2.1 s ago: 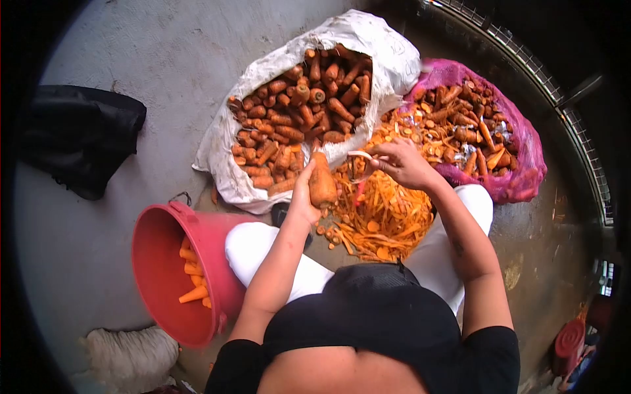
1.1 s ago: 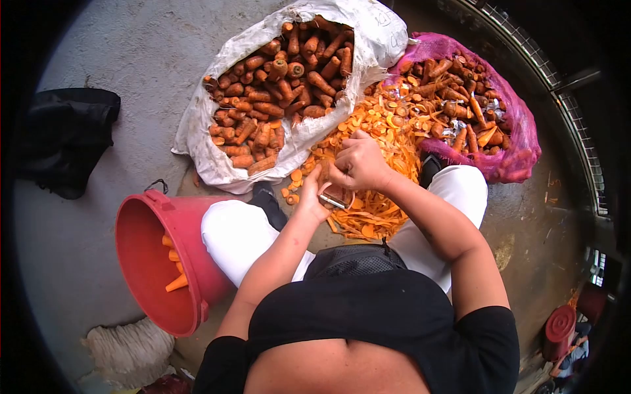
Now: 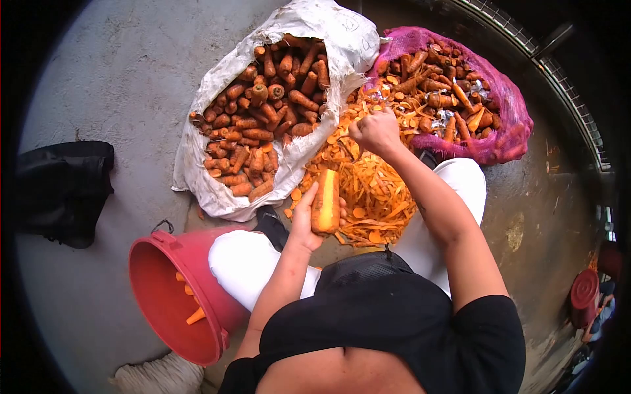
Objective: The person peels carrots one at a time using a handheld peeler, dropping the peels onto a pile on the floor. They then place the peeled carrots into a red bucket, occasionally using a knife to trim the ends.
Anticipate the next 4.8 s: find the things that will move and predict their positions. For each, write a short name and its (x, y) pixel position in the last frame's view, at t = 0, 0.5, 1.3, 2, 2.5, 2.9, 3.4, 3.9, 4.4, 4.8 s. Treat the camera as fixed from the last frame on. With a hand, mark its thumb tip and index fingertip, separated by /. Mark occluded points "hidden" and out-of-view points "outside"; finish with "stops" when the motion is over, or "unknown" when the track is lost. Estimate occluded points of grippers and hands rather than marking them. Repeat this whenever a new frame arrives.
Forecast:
white Y-shaped peeler: (359, 146) (338, 205) (332, 207) (350, 150) (336, 208) (354, 153) (332, 203) (327, 198) (331, 172) (331, 203)
left hand: (314, 182)/(336, 188) (319, 180)/(337, 181) (312, 181)/(329, 180) (311, 182)/(332, 183) (317, 178)/(334, 179) (321, 189)/(339, 191) (312, 179)/(328, 180) (307, 176)/(324, 174) (309, 176)/(329, 176) (313, 178)/(331, 179)
right hand: (352, 124)/(364, 134) (330, 178)/(350, 183) (324, 177)/(343, 183) (348, 129)/(357, 139) (329, 181)/(342, 183) (345, 128)/(358, 137) (326, 172)/(342, 178) (321, 169)/(333, 177) (331, 145)/(346, 158) (326, 171)/(340, 178)

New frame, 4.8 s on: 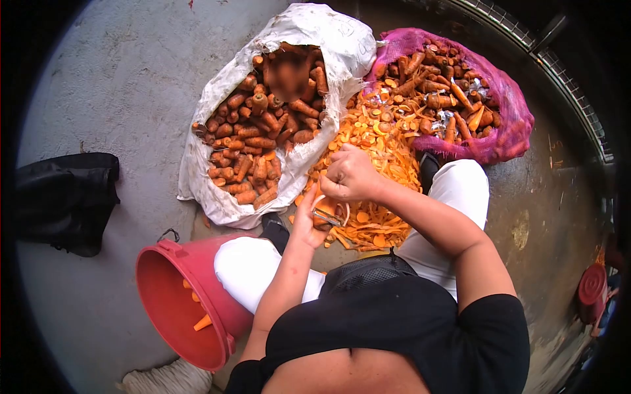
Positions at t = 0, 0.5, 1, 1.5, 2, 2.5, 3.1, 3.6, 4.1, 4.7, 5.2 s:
white Y-shaped peeler: (330, 209) (340, 167) (347, 163) (324, 219) (360, 153) (332, 201) (330, 216) (361, 152) (333, 177) (331, 220) (362, 147)
left hand: (313, 185)/(330, 185) (307, 184)/(328, 184) (312, 189)/(334, 192) (311, 190)/(328, 186) (310, 187)/(333, 189) (313, 186)/(334, 188) (310, 186)/(330, 188) (313, 189)/(334, 195) (317, 196)/(335, 198) (312, 189)/(331, 187) (316, 192)/(336, 196)
right hand: (324, 178)/(338, 184) (341, 138)/(348, 153) (347, 137)/(357, 149) (321, 190)/(336, 198) (359, 127)/(370, 142) (329, 172)/(344, 181) (325, 186)/(338, 192) (361, 125)/(370, 138) (337, 151)/(350, 159) (325, 194)/(340, 197) (363, 127)/(370, 139)

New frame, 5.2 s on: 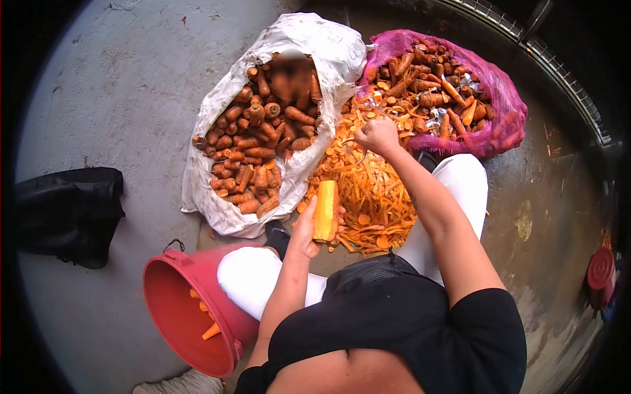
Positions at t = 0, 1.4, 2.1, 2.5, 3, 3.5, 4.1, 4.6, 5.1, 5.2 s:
large carrot: (326, 211) (319, 207) (313, 202) (318, 209) (316, 202) (319, 210) stops
white Y-shaped peeler: (357, 149) (322, 218) (335, 169) (324, 206) (328, 192) (328, 176) (321, 218) (331, 160) (320, 224) (319, 218)
left hand: (314, 195)/(333, 197) (305, 191)/(321, 187) (300, 189)/(320, 189) (306, 191)/(324, 190) (300, 185)/(321, 184) (307, 194)/(327, 198) (302, 193)/(320, 193) (300, 195)/(323, 196) (301, 194)/(320, 191) (299, 190)/(318, 186)
right hand: (356, 129)/(364, 140) (316, 192)/(330, 195) (338, 148)/(349, 160) (316, 180)/(328, 185) (326, 163)/(339, 175) (329, 151)/(339, 162) (313, 193)/(329, 198) (339, 136)/(349, 151) (312, 199)/(330, 202) (312, 190)/(330, 195)

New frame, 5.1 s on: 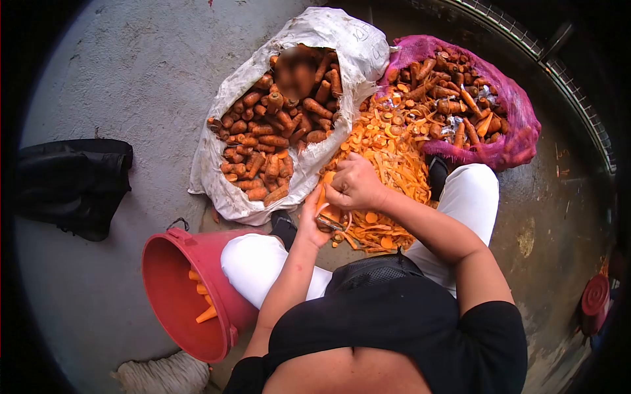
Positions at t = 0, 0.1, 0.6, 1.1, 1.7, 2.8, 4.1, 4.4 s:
white Y-shaped peeler: (333, 215) (333, 209) (338, 192) (378, 147) (372, 160) (360, 156) (347, 177) (360, 169)
left hand: (317, 184)/(335, 182) (315, 180)/(334, 178) (318, 185)/(338, 183) (322, 191)/(343, 199) (318, 184)/(346, 182) (314, 185)/(342, 189) stops
right hand: (328, 189)/(346, 194) (329, 180)/(346, 187) (336, 163)/(348, 172) (378, 124)/(391, 136) (377, 135)/(378, 157) (363, 141)/(368, 156) (344, 150)/(353, 158) (382, 129)/(393, 146)

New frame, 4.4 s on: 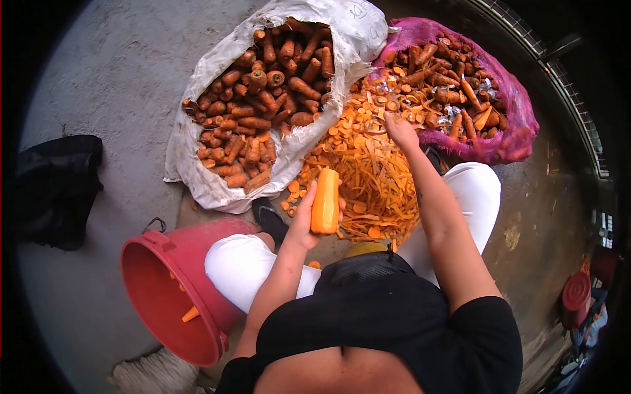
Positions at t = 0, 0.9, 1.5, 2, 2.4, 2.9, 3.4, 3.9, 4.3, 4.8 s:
large carrot: (325, 202) (291, 184) (283, 179) (275, 174) (292, 173) (322, 211) (316, 202) stops
white Y-shaped peeler: (354, 162) (383, 140) (388, 143) stops
red-handled knife: hidden hidden hidden hidden (335, 185) (332, 194) (352, 205) (345, 205) stops
left hand: (313, 182)/(335, 186) (276, 173)/(278, 174) (257, 174)/(266, 169) (254, 177)/(257, 166) (271, 179)/(274, 174) (328, 235)/(325, 198) (319, 216)/(305, 200) (322, 220)/(310, 204) (321, 220)/(310, 206) (315, 218)/(308, 203)
right hand: (379, 117)/(389, 135) (379, 145)/(389, 145) (319, 198)/(322, 183) (324, 186)/(330, 178) (328, 176)/(337, 156) (333, 204)/(327, 186) (362, 215)/(355, 207) (354, 215)/(358, 216) stops

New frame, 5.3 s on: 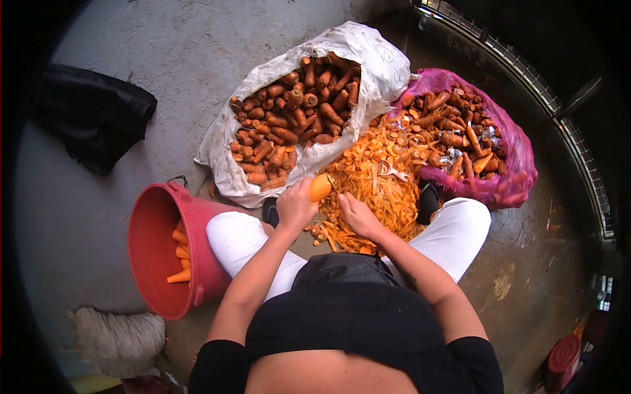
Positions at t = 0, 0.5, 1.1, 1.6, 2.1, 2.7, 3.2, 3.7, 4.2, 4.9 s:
large carrot: (317, 188) (317, 190) (318, 195) (318, 191) (321, 185) (322, 184) (317, 188) (299, 175) (315, 195) (308, 193)
red-handled knife: (336, 190) (335, 190) (347, 187) (356, 185) (335, 189) (337, 187) (334, 187) (366, 190) (356, 180) (378, 185)
left hand: (314, 198)/(310, 185) (321, 205)/(313, 190) (316, 213)/(327, 200) (320, 204)/(309, 183) (324, 192)/(315, 179) (324, 190)/(315, 179) (320, 193)/(312, 186) (317, 184)/(310, 174) (330, 216)/(327, 195) (300, 172)/(323, 186)
right hand: (340, 196)/(344, 204) (338, 195)/(344, 202) (351, 187)/(356, 191) (357, 190)/(359, 200) (341, 198)/(345, 202) (341, 196)/(347, 199) (336, 196)/(341, 198) (365, 190)/(370, 199) (359, 184)/(359, 190) (372, 182)/(374, 188)

